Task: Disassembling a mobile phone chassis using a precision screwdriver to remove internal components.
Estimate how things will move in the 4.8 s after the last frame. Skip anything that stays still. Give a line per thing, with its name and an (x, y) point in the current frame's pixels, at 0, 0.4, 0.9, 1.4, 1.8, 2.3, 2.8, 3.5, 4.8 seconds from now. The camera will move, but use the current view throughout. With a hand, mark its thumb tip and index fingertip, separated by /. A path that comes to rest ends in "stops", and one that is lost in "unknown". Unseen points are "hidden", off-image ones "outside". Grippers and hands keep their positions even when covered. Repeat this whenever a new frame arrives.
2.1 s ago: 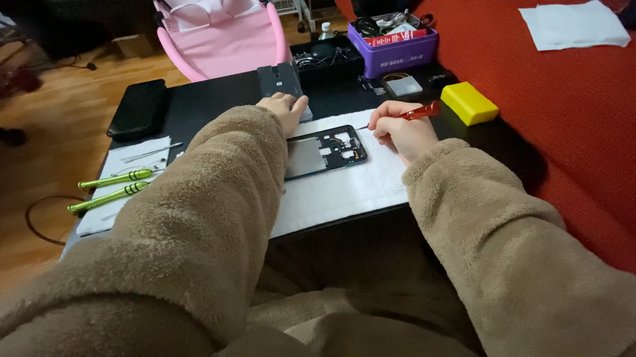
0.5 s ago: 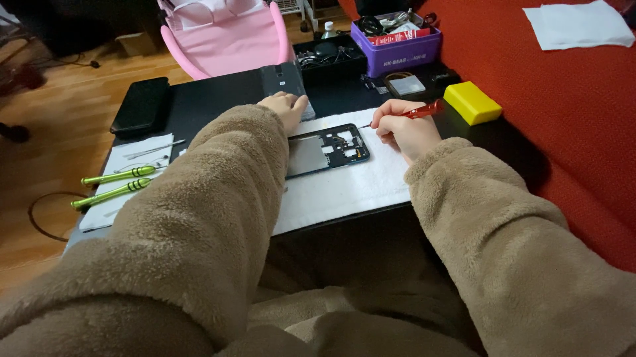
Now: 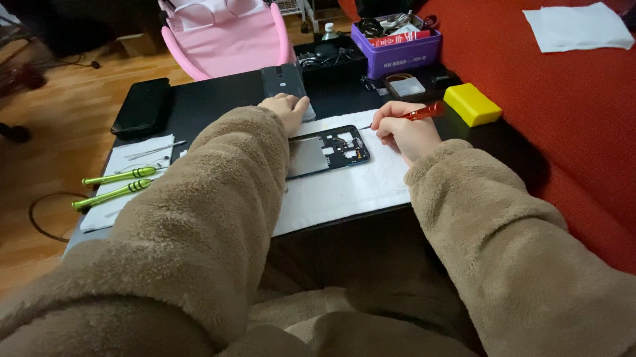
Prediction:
red precision screwdriver: (411, 115) (412, 117) (405, 108) (407, 109) (405, 111) (404, 116) (404, 121) (406, 118) (430, 108)
left hand: (307, 94)/(297, 105) (309, 93)/(296, 97) (272, 78)/(266, 66) (263, 70)/(250, 48) (263, 72)/(256, 59) (266, 75)/(265, 65) (267, 78)/(268, 70) (285, 65)/(283, 62) (354, 136)/(359, 131)
right hand: (379, 131)/(370, 126) (378, 133)/(369, 129) (373, 121)/(364, 117) (375, 118)/(368, 113) (374, 119)/(365, 116) (375, 126)/(368, 126) (376, 130)/(368, 128) (377, 129)/(370, 127) (395, 121)/(385, 112)

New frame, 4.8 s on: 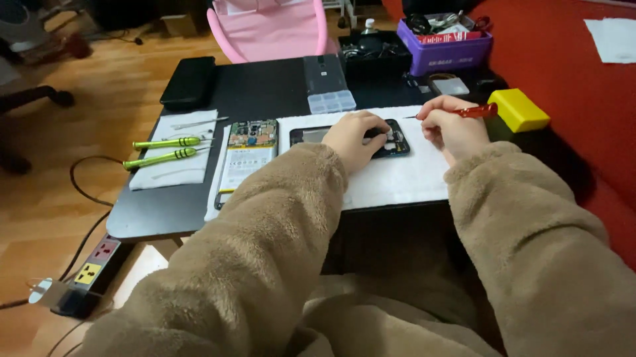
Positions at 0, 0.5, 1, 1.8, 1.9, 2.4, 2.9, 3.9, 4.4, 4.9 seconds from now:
red precision screwdriver: (461, 113) (459, 111) (448, 112) (445, 106) (448, 104) (478, 104) (464, 103) (460, 105) stops
left hand: (385, 135)/(389, 130) (387, 131)/(389, 128) (387, 137)/(388, 134) (374, 114)/(378, 109) (375, 106)/(382, 102) (403, 91)/(405, 92) (394, 94)/(403, 89) (396, 96)/(404, 99) (401, 99)/(405, 98) (400, 99)/(404, 96)
right hand: (425, 123)/(416, 114) (424, 124)/(416, 113) (415, 122)/(407, 115) (411, 110)/(407, 105) (415, 103)/(413, 97) (450, 93)/(449, 96) (434, 94)/(431, 96) stops

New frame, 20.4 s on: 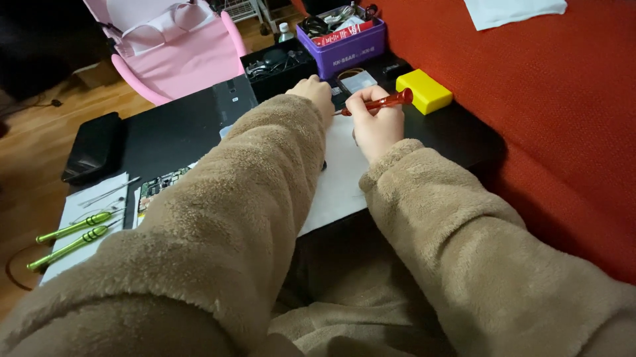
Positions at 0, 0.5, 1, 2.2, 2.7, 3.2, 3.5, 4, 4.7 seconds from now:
left hand: (328, 107)/(324, 101) (318, 96)/(320, 93) (319, 90)/(323, 94) (320, 96)/(317, 91) (325, 97)/(313, 89) (325, 96)/(313, 90) (325, 96)/(312, 88) (325, 95)/(311, 86) (321, 94)/(320, 92)

